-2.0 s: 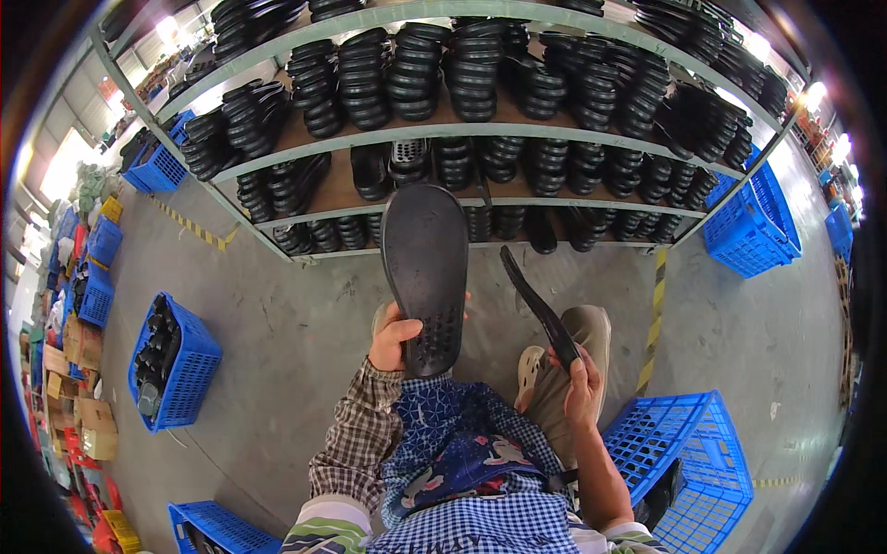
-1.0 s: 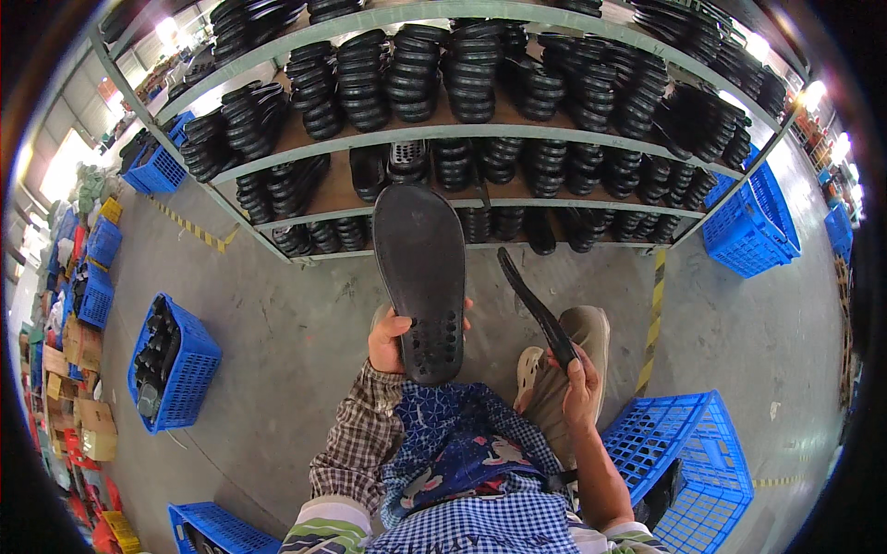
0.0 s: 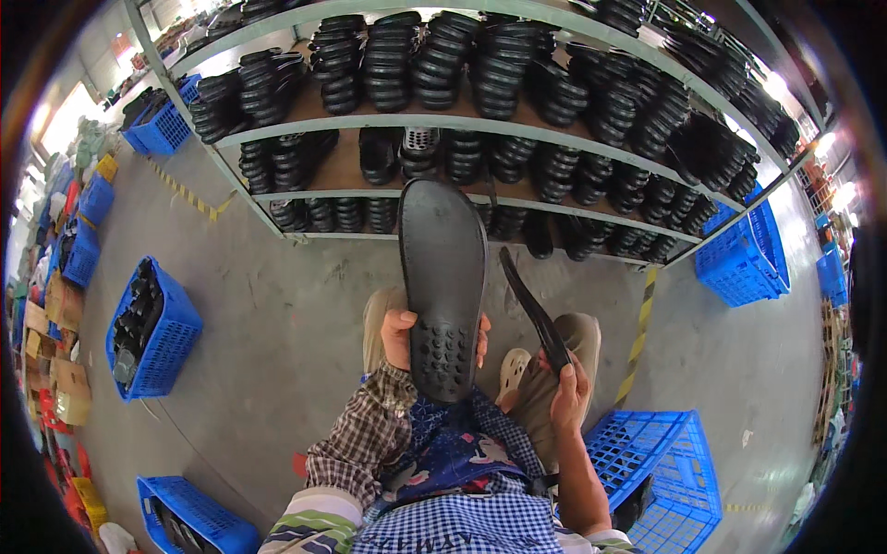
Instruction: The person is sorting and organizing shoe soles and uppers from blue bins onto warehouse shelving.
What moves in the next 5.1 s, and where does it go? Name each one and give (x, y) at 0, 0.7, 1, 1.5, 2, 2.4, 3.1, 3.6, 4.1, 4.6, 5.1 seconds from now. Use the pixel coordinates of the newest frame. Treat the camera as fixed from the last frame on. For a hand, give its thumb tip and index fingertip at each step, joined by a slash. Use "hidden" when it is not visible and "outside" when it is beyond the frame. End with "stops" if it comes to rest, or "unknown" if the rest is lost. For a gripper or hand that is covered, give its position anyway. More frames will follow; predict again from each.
black shoe sole with dimpled heel: (443, 287) (442, 285) (444, 285) (457, 283) (461, 284) (461, 284) (460, 277) (452, 272) (447, 279) (447, 277) (428, 290)
left hand: (402, 316)/(478, 305) (411, 328)/(478, 302) (415, 324)/(478, 300) (415, 321)/(493, 307) (426, 330)/(496, 302) (427, 329)/(495, 301) (433, 321)/(493, 296) (434, 323)/(482, 291) (435, 330)/(473, 289) (435, 325)/(474, 289) (406, 290)/(448, 285)

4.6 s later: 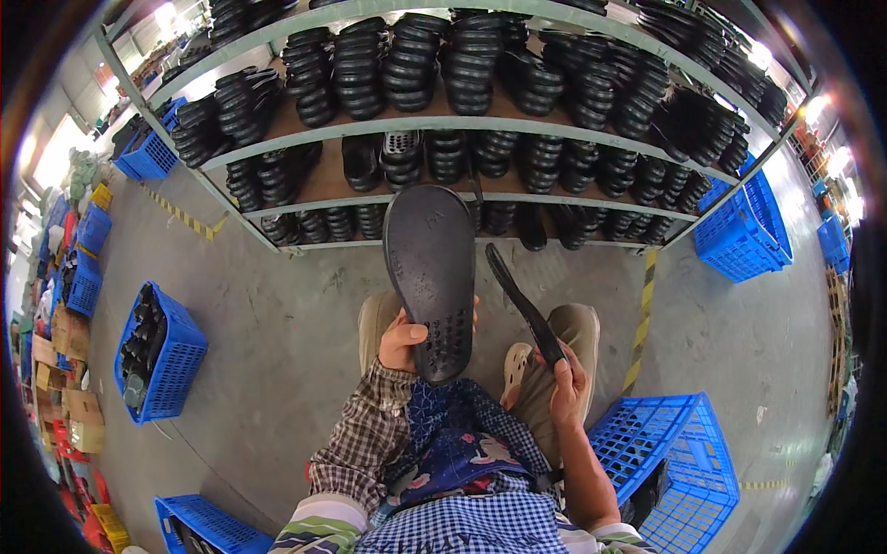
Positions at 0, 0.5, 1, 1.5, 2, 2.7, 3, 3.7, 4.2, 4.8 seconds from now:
black shoe sole with dimpled heel: (432, 281) (410, 297) (363, 294) (294, 245) (252, 135) (257, 125) (270, 123) stops
black shoe sole with dimpled heel: (529, 310) (532, 311) (526, 309) (527, 310) (524, 314) (507, 309) (519, 313) (570, 282) (603, 267) (623, 262)
left hand: (421, 330)/(461, 290) (394, 297)/(435, 288) (350, 298)/(386, 281) (293, 265)/(320, 241) (250, 141)/(266, 135) (237, 133)/(251, 129) (240, 137)/(256, 133) (230, 139)/(245, 131) (261, 198)/(270, 195) (446, 246)/(467, 226)
right hand: (561, 360)/(553, 340) (566, 358)/(553, 342) (562, 353)/(553, 338) (563, 357)/(554, 339) (559, 355)/(552, 340) (542, 358)/(538, 343) (547, 363)/(541, 348) (536, 374)/(547, 357) (561, 371)/(569, 361) (574, 375)/(583, 370)

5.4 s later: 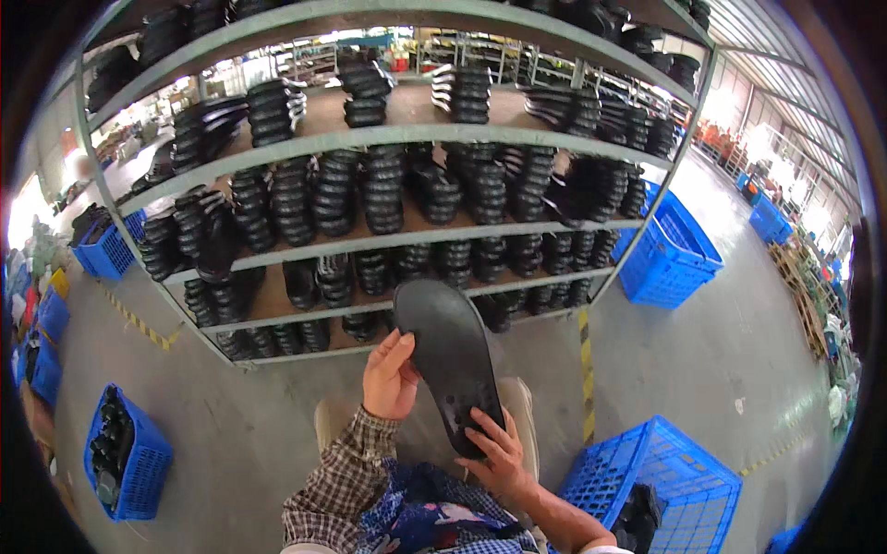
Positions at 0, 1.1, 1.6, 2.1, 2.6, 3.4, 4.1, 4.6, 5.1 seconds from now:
black shoe sole with dimpled heel: (450, 363) (559, 324) (653, 142) (618, 126) hidden hidden hidden hidden hidden
left hand: (406, 337)/(417, 321) (357, 394)/(350, 386) (351, 402)/(342, 393) (362, 410)/(352, 398) (366, 402)/(360, 391) (376, 380)/(373, 366) (387, 374)/(384, 360) stops
right hand: (457, 462)/(467, 432) (564, 373)/(583, 361) (669, 161)/(673, 165) (611, 135)/(628, 127) (724, 467)/(731, 461) outside outside outside outside

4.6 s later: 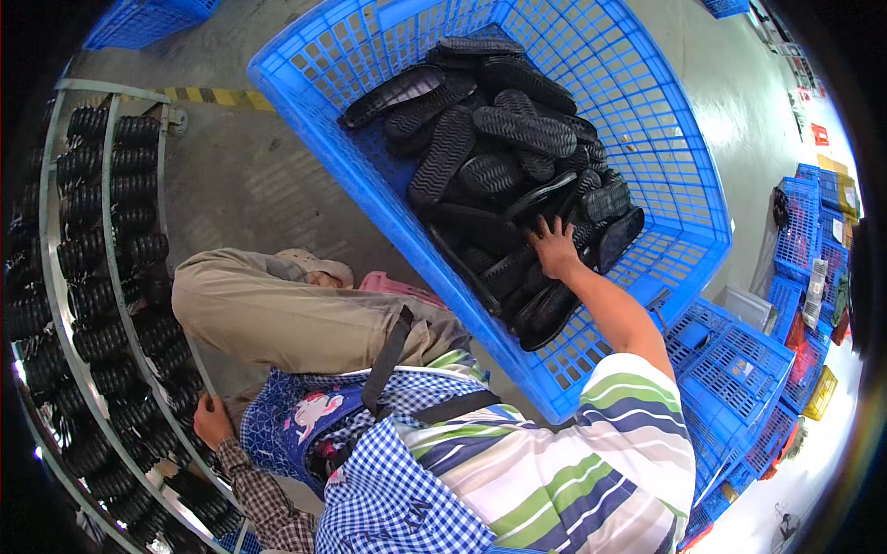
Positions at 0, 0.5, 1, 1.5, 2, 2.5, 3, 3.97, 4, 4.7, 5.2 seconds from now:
stack of black shoe soles: hidden hidden hidden (474, 210) (454, 210) (548, 258) (547, 303) (522, 306) (518, 304) (503, 299) (532, 291)
left hand: (213, 397)/(205, 395) (212, 395)/(204, 393) (215, 398)/(206, 396) (214, 400)/(205, 399) (213, 398)/(204, 397) (214, 397)/(204, 395) (215, 401)/(205, 400) (227, 403)/(214, 403) (226, 403)/(214, 402) (217, 397)/(206, 393) (237, 411)/(224, 410)
right hand: (548, 263)/(532, 233) (532, 280)/(521, 270) (531, 247)/(512, 228) (501, 246)/(506, 222) (475, 248)/(496, 219) (591, 267)/(570, 246) (584, 284)/(551, 262) (548, 301)/(523, 283) (544, 297)/(521, 280) (542, 334)/(534, 324) (557, 280)/(549, 273)

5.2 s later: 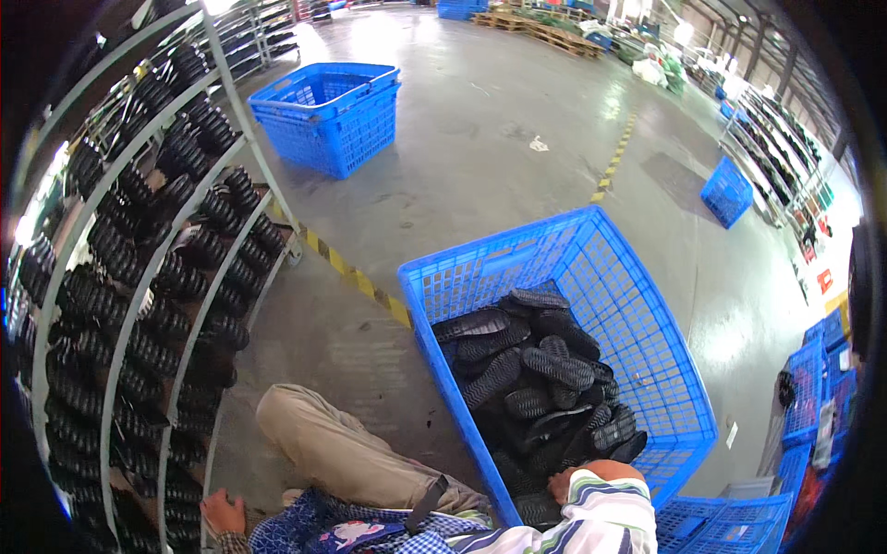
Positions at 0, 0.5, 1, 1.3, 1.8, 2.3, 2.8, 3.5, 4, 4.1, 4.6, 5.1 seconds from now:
stack of black shoe soles: (538, 506) (545, 484) (573, 488) (577, 459) (531, 344) (268, 481) (284, 497) (277, 509) (255, 509) (256, 510) (263, 512) (276, 503)
flat black shoe sole: hidden hidden hidden hidden hidden hidden hidden (288, 494) (259, 483) (258, 481) (258, 479) (265, 478)
left hand: (237, 500)/(223, 492) (243, 490)/(227, 480) (244, 495)/(227, 484) (248, 485)/(230, 473) (242, 415)/(259, 401) (209, 419)/(241, 397) (231, 510)/(248, 481) (259, 516)/(265, 488) (241, 519)/(242, 489) (242, 518)/(243, 490) (247, 522)/(249, 495) (260, 510)/(270, 496)
right hand: (563, 497)/(556, 491) (554, 467)/(549, 463) (593, 481)/(575, 471) (606, 472)/(607, 450) (587, 389)/(592, 346) (305, 483)/(293, 474) (316, 478)/(303, 478) (323, 500)/(325, 482) (279, 494)/(286, 472) (280, 488)/(285, 471) (291, 487)/(284, 465) (310, 485)/(300, 469)

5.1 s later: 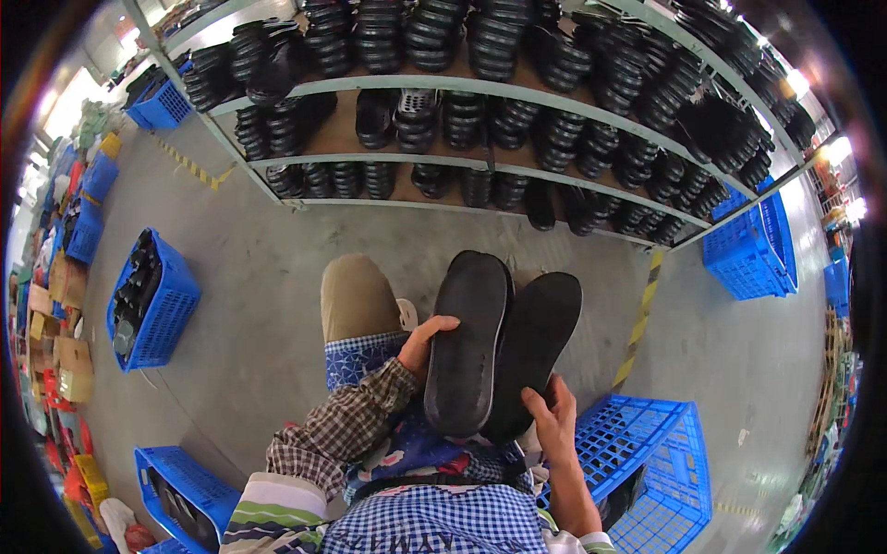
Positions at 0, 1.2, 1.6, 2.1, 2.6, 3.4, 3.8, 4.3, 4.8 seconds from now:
stack of black shoe soles: (468, 339) (464, 354) (469, 343) (461, 343) (450, 332) stops
flat black shoe sole: (532, 352) (397, 222) (367, 113) (366, 122) (366, 122) (366, 122) (366, 122) hidden hidden
flat black shoe sole: (466, 346) (456, 356) (461, 344) (451, 344) (444, 335) (444, 340) (451, 342) (371, 155) (358, 122)
left hand: (453, 322)/(469, 327) (437, 336)/(457, 328) (446, 336)/(454, 313) (440, 335)/(448, 313) (424, 334)/(434, 304) (407, 330)/(434, 310) (401, 320)/(437, 311) (431, 336)/(442, 313) (433, 336)/(443, 311)
right hand: (528, 393)/(533, 372) (461, 271)/(449, 238) (388, 138)/(388, 143) (386, 142)/(386, 146) (489, 383)/(506, 355) (465, 409)/(481, 381) (497, 392)/(506, 383) (413, 162)/(417, 166) (407, 166)/(410, 158)

